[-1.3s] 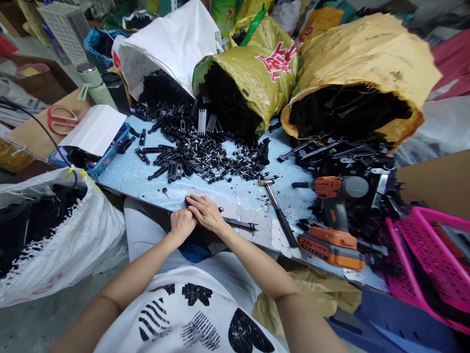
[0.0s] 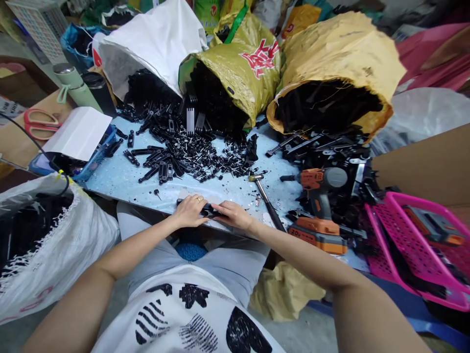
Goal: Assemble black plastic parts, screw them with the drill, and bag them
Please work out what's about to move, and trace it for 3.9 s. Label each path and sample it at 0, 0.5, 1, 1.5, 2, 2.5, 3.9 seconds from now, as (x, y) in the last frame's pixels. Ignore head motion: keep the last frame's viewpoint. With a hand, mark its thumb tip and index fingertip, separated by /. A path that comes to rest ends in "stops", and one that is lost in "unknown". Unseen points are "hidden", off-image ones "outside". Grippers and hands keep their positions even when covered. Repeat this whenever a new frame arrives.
bunch of long black plastic assemblies: (207, 210) (209, 211) (211, 216) (232, 282) (227, 236) hidden hidden
stack of flat black plastic bars: hidden hidden hidden hidden hidden (244, 134) (202, 175)
left hand: (209, 219)/(207, 204) (203, 206)/(198, 203) (205, 204)/(199, 207) (220, 255)/(219, 267) (210, 243)/(230, 210) (216, 184)/(216, 170) (205, 202)/(208, 192)
right hand: (215, 219)/(210, 205) (216, 219)/(228, 212) (217, 219)/(229, 219) (259, 275)/(249, 281) (232, 216)/(223, 195) (240, 135)/(245, 134) (211, 202)/(206, 188)

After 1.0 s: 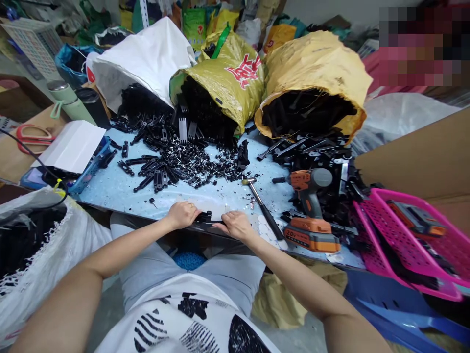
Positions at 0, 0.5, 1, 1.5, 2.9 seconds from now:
bunch of long black plastic assemblies: (207, 221) (227, 286) (221, 240) hidden hidden
stack of flat black plastic bars: hidden hidden hidden (235, 140) (196, 181)
left hand: (200, 209)/(194, 213) (213, 259)/(214, 272) (205, 248)/(223, 213) (210, 189)/(210, 175) (199, 207)/(202, 197)
right hand: (213, 224)/(225, 223) (252, 277)/(245, 284) (225, 219)/(216, 199) (231, 141)/(235, 140) (206, 207)/(200, 193)

